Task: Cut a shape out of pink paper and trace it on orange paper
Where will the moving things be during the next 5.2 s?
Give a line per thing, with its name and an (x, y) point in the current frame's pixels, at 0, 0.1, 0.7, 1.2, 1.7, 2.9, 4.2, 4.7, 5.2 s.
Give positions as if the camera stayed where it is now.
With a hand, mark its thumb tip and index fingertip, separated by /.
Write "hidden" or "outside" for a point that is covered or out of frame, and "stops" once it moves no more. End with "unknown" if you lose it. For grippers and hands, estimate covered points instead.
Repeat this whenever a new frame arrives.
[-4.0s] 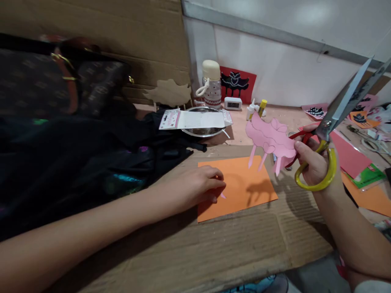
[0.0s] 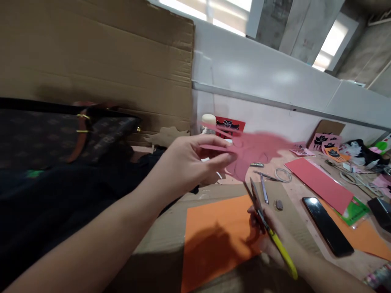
pink paper cutout: (249, 151) (250, 164) (272, 180) (278, 185) (279, 186) (279, 186) (280, 186) (280, 184) (280, 182)
scissors with red and yellow handles: (261, 216) (261, 219) (259, 224) (260, 227) (260, 227) (261, 228) (262, 229) stops
left hand: (238, 154)/(231, 155) (242, 160)/(239, 163) (250, 172)/(249, 177) (251, 176)/(253, 179) (250, 175)/(252, 178) (251, 177)/(251, 179) (251, 176)/(251, 180) (252, 176)/(251, 182) (255, 177)/(251, 180)
right hand: (249, 246)/(248, 216) (250, 252)/(248, 218) (255, 264)/(247, 225) (259, 266)/(247, 229) (261, 266)/(248, 225) (259, 265)/(249, 227) (260, 264)/(248, 230) unknown

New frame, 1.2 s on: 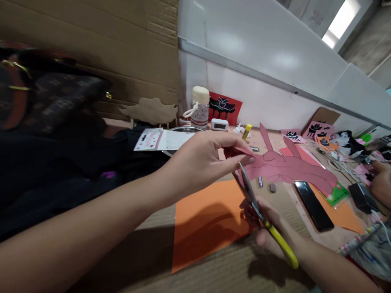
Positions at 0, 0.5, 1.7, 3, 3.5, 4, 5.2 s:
pink paper cutout: (284, 168) (284, 169) (285, 169) (286, 169) (287, 167) (287, 165) (284, 159)

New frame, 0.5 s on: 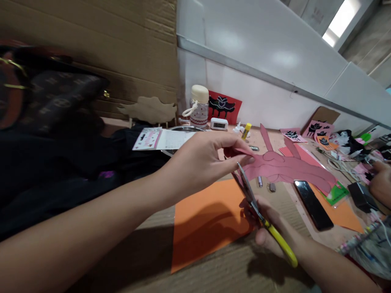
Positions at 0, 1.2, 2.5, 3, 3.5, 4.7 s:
pink paper cutout: (284, 168) (285, 168) (286, 169) (287, 167) (287, 164) (284, 158)

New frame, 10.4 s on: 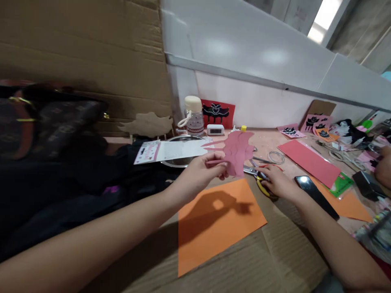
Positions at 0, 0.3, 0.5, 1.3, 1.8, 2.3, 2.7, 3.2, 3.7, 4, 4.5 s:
pink paper cutout: (237, 151) (234, 174) (239, 190) (238, 186) (237, 199) (232, 191) (232, 191) (223, 224) (220, 228) stops
left hand: (232, 165)/(226, 163) (230, 181)/(221, 183) (234, 193)/(224, 194) (237, 210)/(236, 180) (232, 199)/(227, 198) (229, 191)/(221, 193) (232, 197)/(228, 194) (236, 211)/(228, 221) stops
right hand: (264, 180)/(255, 169) (245, 186)/(242, 184) (246, 186)/(246, 187) (251, 191)/(255, 194) (249, 191)/(250, 195) (252, 183)/(252, 184) (250, 187)/(252, 190) (233, 203)/(241, 207) (232, 208)/(239, 209) (232, 206)/(239, 208) (233, 203)/(239, 205)

